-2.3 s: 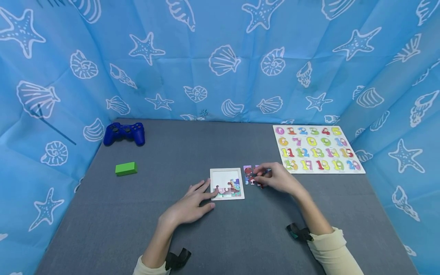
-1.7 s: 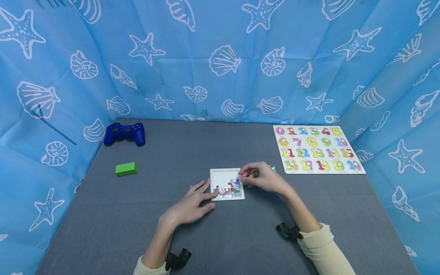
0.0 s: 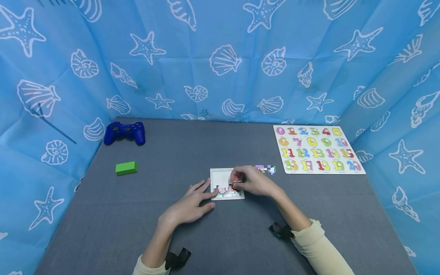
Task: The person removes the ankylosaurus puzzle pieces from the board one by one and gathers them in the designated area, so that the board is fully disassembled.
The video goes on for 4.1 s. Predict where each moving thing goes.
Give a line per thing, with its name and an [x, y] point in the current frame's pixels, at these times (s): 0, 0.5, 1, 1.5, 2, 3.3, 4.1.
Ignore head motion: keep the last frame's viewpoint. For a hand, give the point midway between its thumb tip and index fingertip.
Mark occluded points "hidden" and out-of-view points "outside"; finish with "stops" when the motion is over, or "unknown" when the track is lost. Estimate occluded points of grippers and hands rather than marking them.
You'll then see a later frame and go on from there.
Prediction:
red dinosaur body jigsaw piece: [232, 184] [233, 185] [233, 184] [244, 179] [262, 181] stops
blue and purple jigsaw piece: [238, 182] [242, 180] [246, 179] [250, 178] [268, 177] [272, 180] hidden
right hand: [237, 185] [237, 187] [238, 185] [248, 180] [270, 177] [274, 179] [244, 180]

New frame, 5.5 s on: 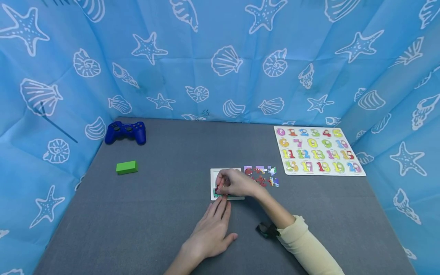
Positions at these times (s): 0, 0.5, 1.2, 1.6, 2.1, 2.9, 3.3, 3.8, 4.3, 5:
green and pink corner jigsaw piece: [217, 192] [225, 190] [250, 190] [252, 193] stops
right hand: [222, 190] [229, 186] [254, 186] [256, 189] [255, 189] [239, 190] [233, 188] [228, 190] stops

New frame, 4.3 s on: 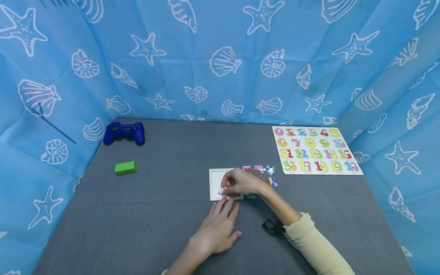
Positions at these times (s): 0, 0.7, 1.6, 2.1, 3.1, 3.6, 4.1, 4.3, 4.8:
dinosaur legs jigsaw piece: [225, 192] [226, 193] [253, 192] [263, 192] [261, 193] hidden hidden hidden hidden
left hand: [245, 220] [245, 220] [244, 220] [231, 209] [216, 198] stops
right hand: [228, 193] [227, 191] [256, 188] [265, 190] [262, 191] [246, 192] [239, 191] stops

